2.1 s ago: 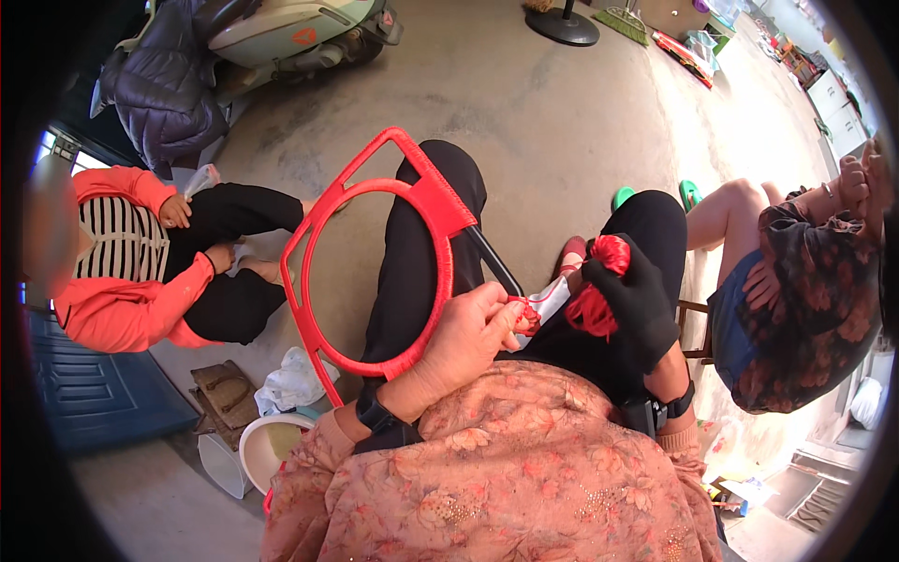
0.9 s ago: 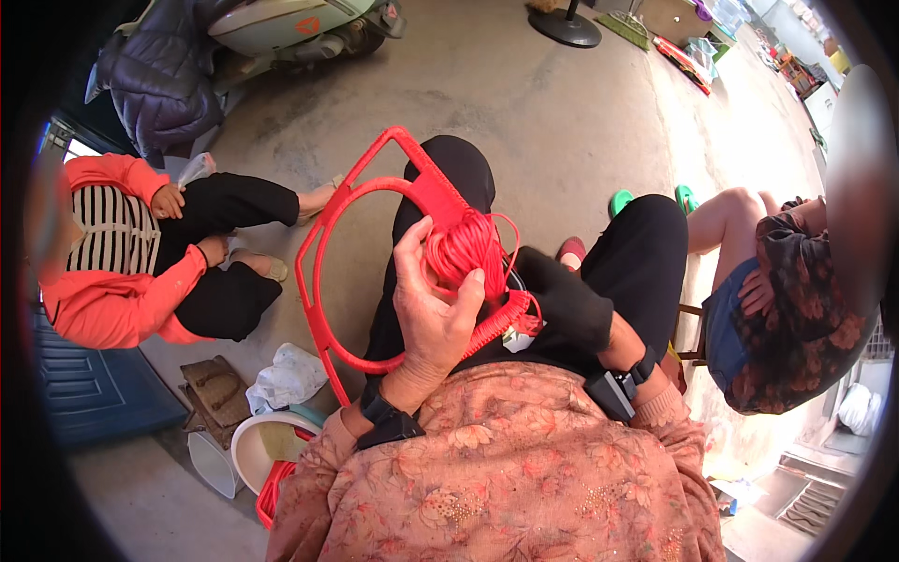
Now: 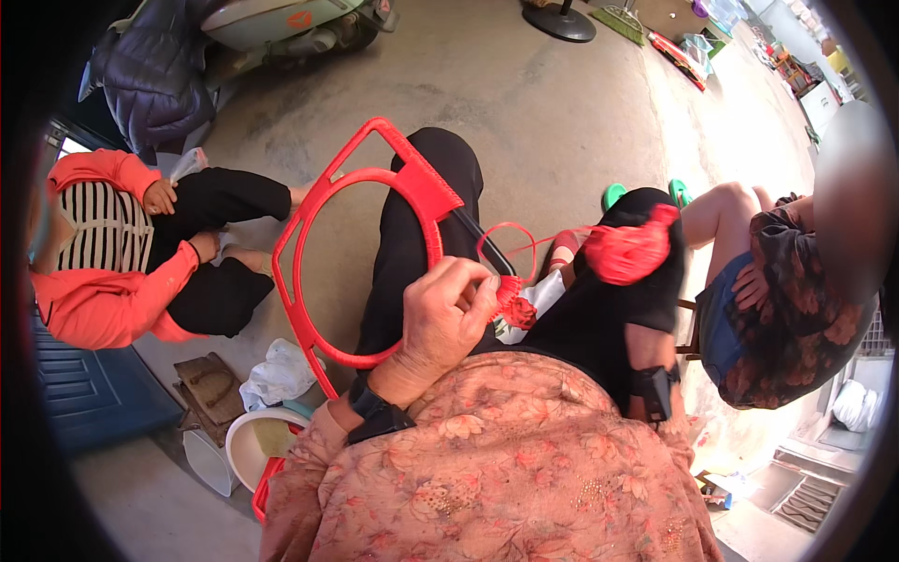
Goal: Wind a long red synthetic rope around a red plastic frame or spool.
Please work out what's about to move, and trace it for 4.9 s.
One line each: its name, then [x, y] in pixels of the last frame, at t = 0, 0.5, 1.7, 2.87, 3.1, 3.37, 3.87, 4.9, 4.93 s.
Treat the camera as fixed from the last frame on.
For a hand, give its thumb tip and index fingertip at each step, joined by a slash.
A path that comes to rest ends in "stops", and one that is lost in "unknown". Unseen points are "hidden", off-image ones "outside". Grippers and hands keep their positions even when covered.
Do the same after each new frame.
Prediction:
red rope-wrapped frame with ring: [382, 257] [396, 262] [384, 262] [386, 256] [390, 257] [377, 251] [401, 252] [386, 255] [386, 254]
bundle of red synthetic rope: [629, 249] [598, 312] [707, 314] [489, 292] [616, 263] [653, 318] [626, 323] [586, 298] [593, 298]
left hand: [487, 280]/[484, 281] [494, 289]/[506, 303] [510, 270]/[513, 291] [496, 302]/[476, 270] [503, 303]/[493, 285] [512, 315]/[502, 308] [515, 305]/[507, 314] stops
right hand: [642, 258]/[624, 252] [580, 294]/[567, 261] [709, 277]/[689, 265] [504, 289]/[496, 240] [600, 260]/[609, 241] [658, 316]/[654, 284] [622, 311]/[620, 271] [580, 258]/[575, 262] [585, 261]/[579, 261]

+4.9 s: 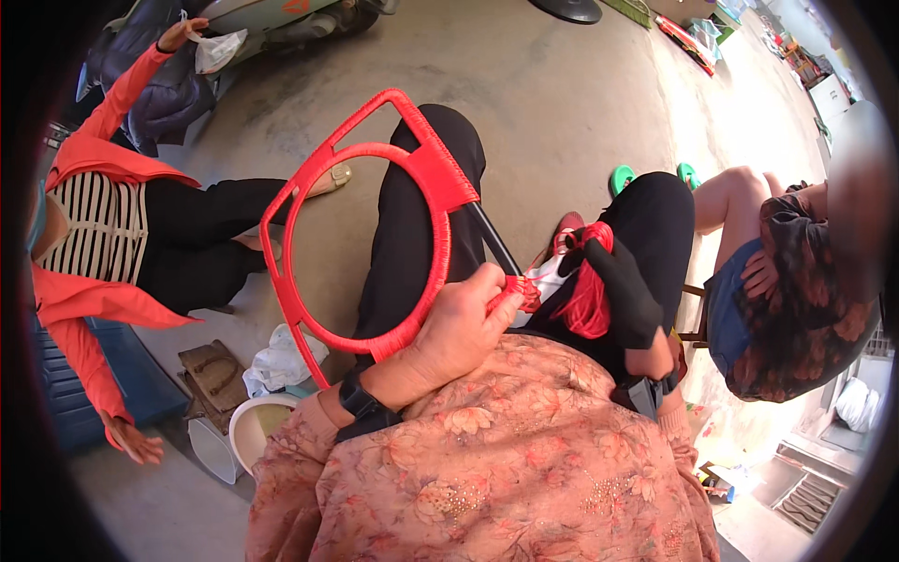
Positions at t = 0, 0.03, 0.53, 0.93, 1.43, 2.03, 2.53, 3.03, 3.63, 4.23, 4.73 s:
red rope-wrapped frame with ring: [379, 239] [379, 239] [373, 238] [381, 239] [381, 236] [392, 242] [384, 243] [383, 238] [394, 209] [429, 126] [514, 152]
bundle of red synthetic rope: [587, 284] [594, 284] [491, 206] [454, 227] [638, 232] [607, 290] [582, 284] [593, 296] [606, 301] [641, 306] [643, 312]
left hand: [519, 293]/[506, 292] [515, 294]/[504, 292] [474, 256]/[454, 217] [472, 265]/[444, 211] [492, 273]/[485, 264] [511, 275]/[522, 293] [520, 283]/[516, 298] [512, 284]/[506, 287] [482, 217]/[473, 206] [507, 184]/[513, 181] [531, 227]/[517, 211]
right hand: [581, 242]/[576, 245] [585, 244]/[581, 245] [553, 254]/[536, 212] [492, 283]/[475, 244] [684, 303]/[681, 271] [605, 277]/[595, 253] [582, 263]/[562, 266] [600, 257]/[588, 271] [611, 276]/[597, 274] [635, 284]/[615, 273] [643, 298]/[618, 286]

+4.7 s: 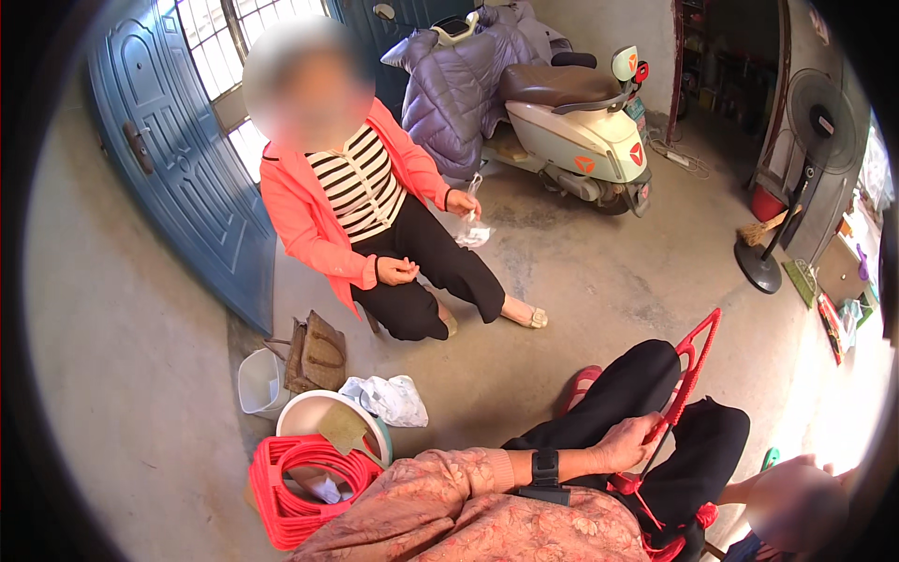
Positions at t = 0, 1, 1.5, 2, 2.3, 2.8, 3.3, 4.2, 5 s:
red rope-wrapped frame with ring: [684, 386] [669, 392] [664, 384] [677, 403] [677, 403] [677, 403] [659, 391] [671, 396] [676, 395]
bundle of red synthetic rope: [681, 537] [684, 524] [676, 512] [715, 496] [680, 483] [635, 468] [625, 467] [653, 473] [782, 480]
left hand: [661, 439]/[659, 424] [653, 425]/[653, 424] [646, 427]/[647, 428] [646, 432]/[654, 425] [628, 434]/[625, 443] [600, 408]/[605, 407] [599, 460]/[590, 455] [596, 456]/[584, 460] [592, 447]/[591, 442]
right hand: [688, 526]/[677, 512] [665, 490]/[653, 475] [656, 451]/[654, 444] [706, 491]/[702, 489] [680, 463]/[675, 458] [616, 462]/[611, 461] [609, 466]/[604, 454] [641, 457]/[640, 447] [809, 460]/[803, 450]

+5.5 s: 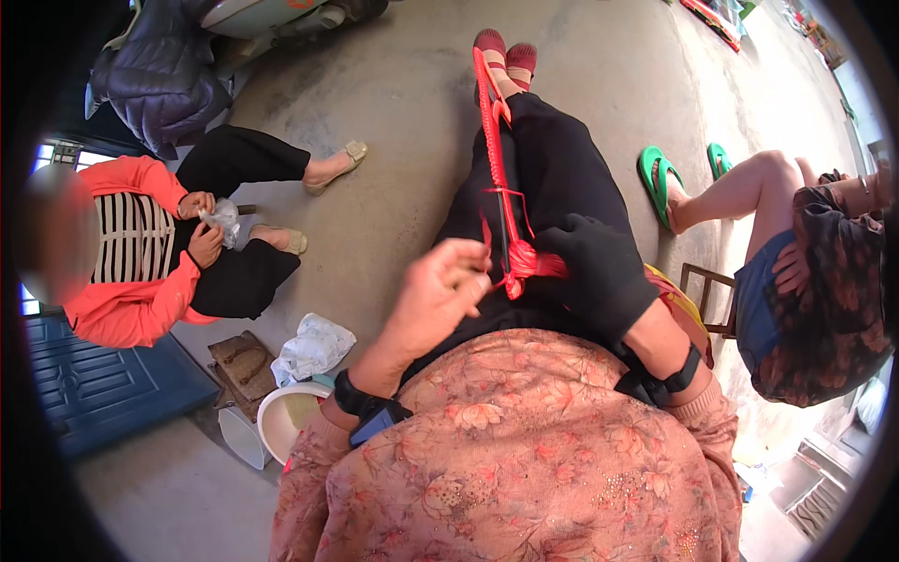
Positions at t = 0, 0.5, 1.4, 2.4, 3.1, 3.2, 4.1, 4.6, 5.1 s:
bundle of red synthetic rope: [534, 261] [396, 223] [474, 273] [611, 233] [514, 292] [513, 292] [506, 258] [237, 351] [480, 268]
left hand: [482, 273]/[484, 254] [347, 209]/[384, 185] [514, 287]/[487, 264] [499, 255]/[515, 215] [374, 364]/[390, 363] [378, 374]/[390, 380] [499, 274]/[504, 257] [129, 293]/[216, 192] [517, 288]/[490, 233]
right hand: [546, 279]/[548, 244] [549, 236]/[560, 159] [684, 454]/[655, 457] [629, 238]/[614, 201] [511, 314]/[507, 278] [510, 313]/[506, 279] [528, 282]/[514, 227] [480, 285]/[456, 232] [658, 376]/[628, 365]

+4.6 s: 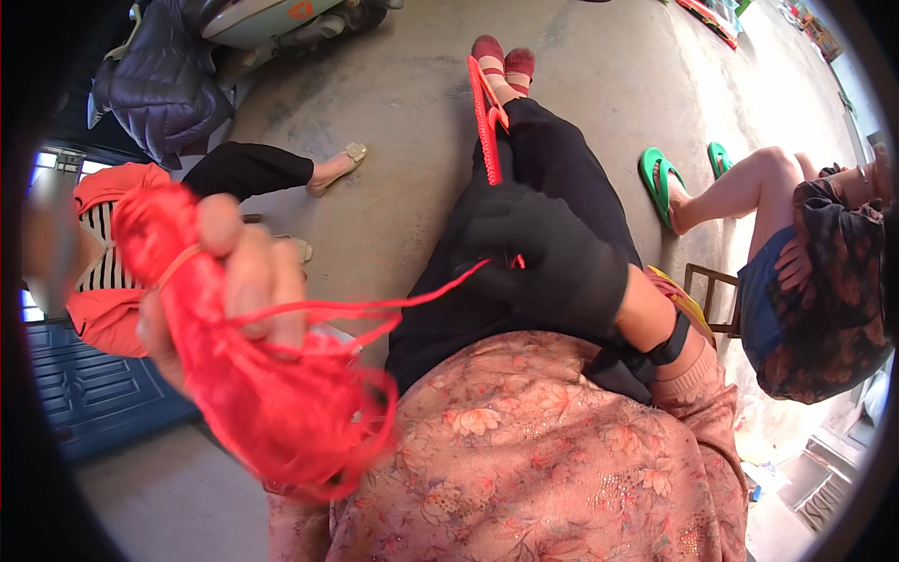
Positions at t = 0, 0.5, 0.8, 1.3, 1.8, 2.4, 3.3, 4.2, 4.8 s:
bundle of red synthetic rope: [246, 351] [482, 271] [494, 277] [461, 252] [516, 254] [666, 303] [602, 251] [347, 283] [477, 266]
left hand: [140, 296]/[225, 199] [519, 290]/[491, 237] [530, 318]/[509, 247] [469, 266]/[450, 207] [502, 271]/[502, 239] [367, 220]/[431, 231] [451, 244]/[473, 221] [224, 253]/[326, 166] [509, 290]/[479, 220]
right hand: [481, 288]/[457, 236] [658, 372]/[628, 362] [649, 392]/[622, 381] [657, 207]/[638, 212] [533, 273]/[525, 226] [697, 279]/[649, 230] [587, 234]/[596, 215] [505, 223]/[512, 157] [597, 301]/[585, 312]

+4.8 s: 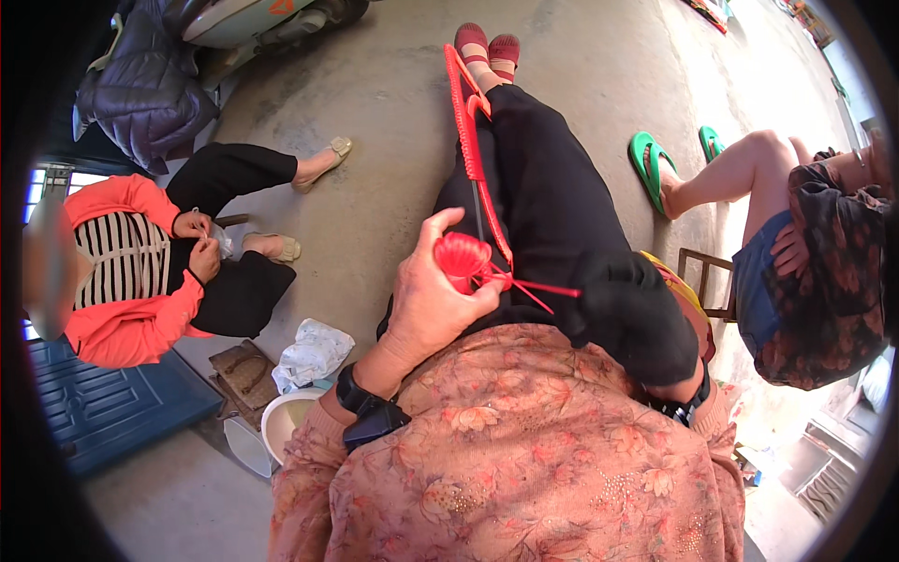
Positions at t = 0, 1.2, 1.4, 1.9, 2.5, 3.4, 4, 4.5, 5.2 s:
bundle of red synthetic rope: [462, 260] [658, 174] [684, 267] [531, 278] [717, 229] [486, 233] [146, 367] [462, 246] [447, 240]
left hand: [496, 284]/[463, 213] [458, 264]/[488, 207] [423, 208]/[510, 189] [432, 320]/[441, 342] [390, 291]/[405, 313] [494, 248]/[491, 231] [60, 348]/[87, 315] [491, 262]/[471, 229] [444, 246]/[447, 224]
right hand: [587, 296]/[575, 307] [613, 219]/[624, 182] [631, 242]/[622, 208] [509, 281]/[497, 256] [731, 195]/[707, 178] [523, 249]/[509, 198] [473, 247]/[462, 221] [736, 369]/[676, 384] [525, 248]/[521, 214]

